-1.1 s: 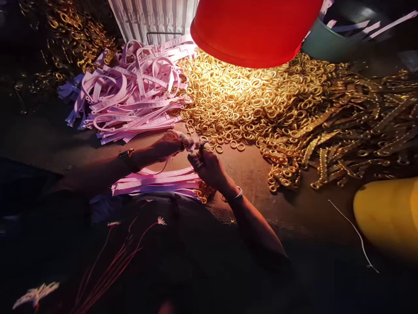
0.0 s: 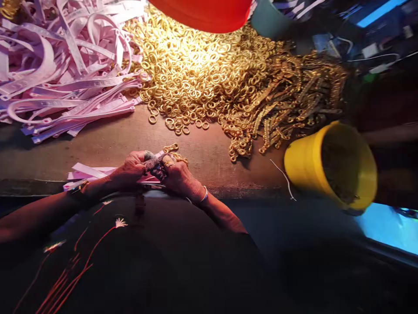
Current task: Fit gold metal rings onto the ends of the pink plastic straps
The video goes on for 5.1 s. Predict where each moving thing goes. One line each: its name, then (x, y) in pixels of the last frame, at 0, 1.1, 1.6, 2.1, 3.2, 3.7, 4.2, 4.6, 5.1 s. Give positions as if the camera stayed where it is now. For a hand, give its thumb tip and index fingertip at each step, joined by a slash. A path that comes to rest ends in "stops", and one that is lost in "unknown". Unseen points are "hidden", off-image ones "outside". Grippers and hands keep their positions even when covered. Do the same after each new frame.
pink plastic strap: (140, 170) (127, 178) stops
pink plastic strap: hidden hidden hidden (95, 119) (102, 141) outside (104, 126) (127, 149) (125, 141)
right hand: (153, 171)/(159, 169) (201, 116)/(203, 116) (185, 130)/(181, 125) (184, 133)/(180, 124) (184, 132)/(180, 126) (184, 134)/(181, 131) (184, 135)/(180, 130) (186, 134)/(182, 127) unknown

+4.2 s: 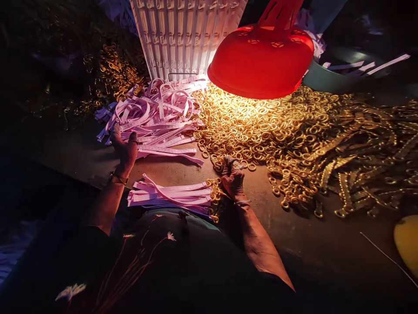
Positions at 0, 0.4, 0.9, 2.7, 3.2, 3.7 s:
pink plastic strap: (163, 154) (174, 174) (173, 167) (167, 170) (171, 173) (170, 175)
left hand: (138, 133)/(133, 123) (198, 168)/(198, 169) (199, 165)/(200, 165) (203, 157)/(198, 159) (204, 166)/(206, 160) (197, 165)/(190, 169)

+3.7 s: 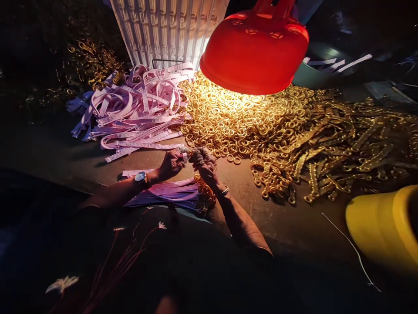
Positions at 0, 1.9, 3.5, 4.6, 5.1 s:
pink plastic strap: (157, 172) (155, 176) (153, 194) (166, 192) (166, 192)
gold metal ring: (192, 155) hidden (186, 191) hidden hidden
pink plastic strap: (149, 146) (149, 146) (149, 146) (150, 145) (152, 159)
left hand: (185, 161)/(178, 166) (190, 157)/(188, 159) (188, 194)/(180, 197) (170, 156)/(168, 153) unknown

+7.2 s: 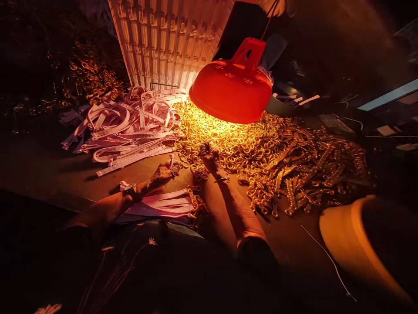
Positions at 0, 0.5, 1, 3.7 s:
pink plastic strap: hidden (152, 184) (156, 181) (161, 204)
gold metal ring: hidden hidden (185, 163) (186, 195)

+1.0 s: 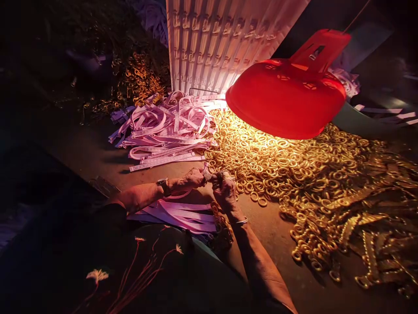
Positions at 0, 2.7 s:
pink plastic strap: (180, 190) (176, 217)
gold metal ring: (213, 176) (211, 215)
left hand: (213, 178)/(210, 180) (214, 225)/(198, 223)
right hand: (213, 176)/(213, 179) (197, 219)/(203, 224)

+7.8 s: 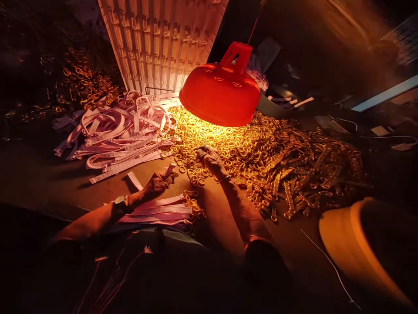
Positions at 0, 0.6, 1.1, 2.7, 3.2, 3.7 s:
pink plastic strap: (150, 186) (149, 193) (151, 194) (160, 193) (157, 195) (151, 211)
gold metal ring: (199, 152) (182, 174) (181, 174) hidden (186, 178) (187, 209)
left hand: (178, 178)/(178, 178) (179, 177)/(183, 174) (178, 180)/(176, 180) (190, 177)/(183, 175) (189, 179)/(179, 183) (186, 214)/(181, 215)
right hand: (199, 155)/(197, 158) (183, 172)/(184, 174) (180, 175)/(182, 180) unknown

